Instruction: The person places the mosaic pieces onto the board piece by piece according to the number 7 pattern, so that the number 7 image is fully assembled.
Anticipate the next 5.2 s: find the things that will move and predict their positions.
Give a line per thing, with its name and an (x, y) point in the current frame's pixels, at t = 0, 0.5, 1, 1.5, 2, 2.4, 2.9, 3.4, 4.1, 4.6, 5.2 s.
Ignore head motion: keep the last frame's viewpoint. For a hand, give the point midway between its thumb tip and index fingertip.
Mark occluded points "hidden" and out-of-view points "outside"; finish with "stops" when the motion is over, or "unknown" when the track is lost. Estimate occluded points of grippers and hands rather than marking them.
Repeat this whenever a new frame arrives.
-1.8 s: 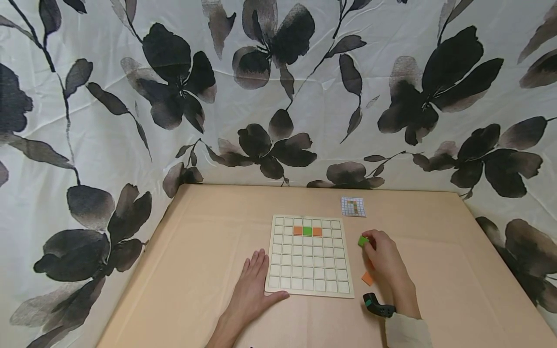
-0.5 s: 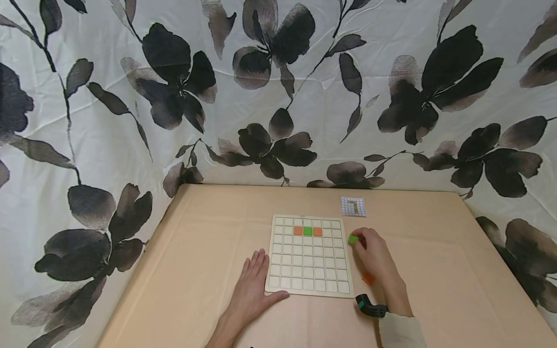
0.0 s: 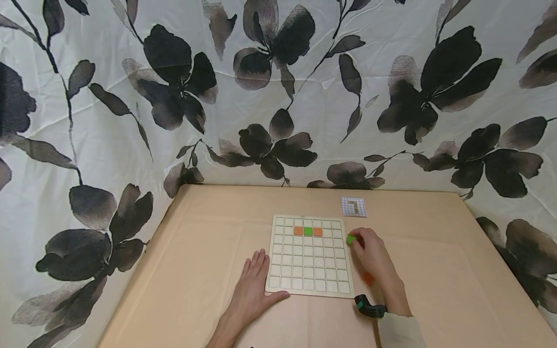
green square mosaic tile: (352, 240) (345, 240) (341, 241) (335, 240) (328, 240) (325, 241) (321, 242) stops
right hand: (350, 240) (345, 239) (341, 240) (334, 240) (328, 240) (324, 241) (320, 242) stops

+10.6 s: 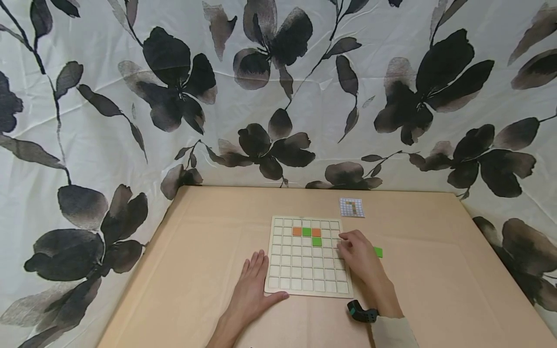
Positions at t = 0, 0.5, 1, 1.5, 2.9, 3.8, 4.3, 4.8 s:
right hand: (338, 242) (347, 245) (355, 250) (362, 254) (368, 262) (368, 263) (367, 263) (366, 268)

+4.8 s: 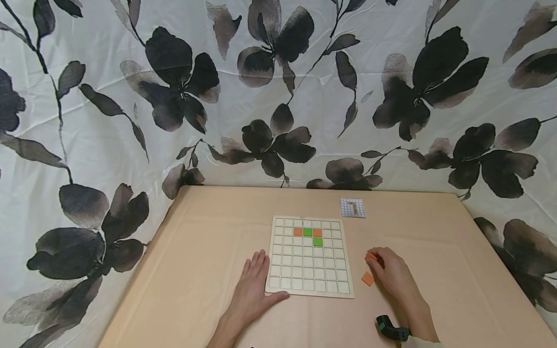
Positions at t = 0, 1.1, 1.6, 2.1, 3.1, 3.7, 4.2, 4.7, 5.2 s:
orange square mosaic tile: (372, 257) (363, 249) (356, 245) (350, 245) (337, 247) (332, 246) (329, 248) (324, 250) (320, 251)
right hand: (368, 260) (360, 251) (353, 249) (347, 246) (333, 250) (330, 248) (327, 249) (324, 251) (321, 252)

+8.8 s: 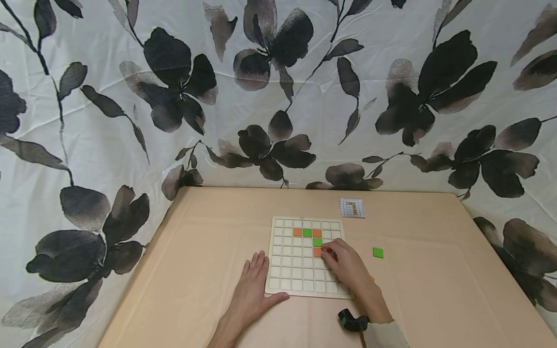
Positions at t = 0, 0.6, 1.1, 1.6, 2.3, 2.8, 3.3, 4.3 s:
right hand: (320, 254) (321, 253) (321, 254) (323, 254) (328, 252) (334, 250) (341, 249) (352, 249)

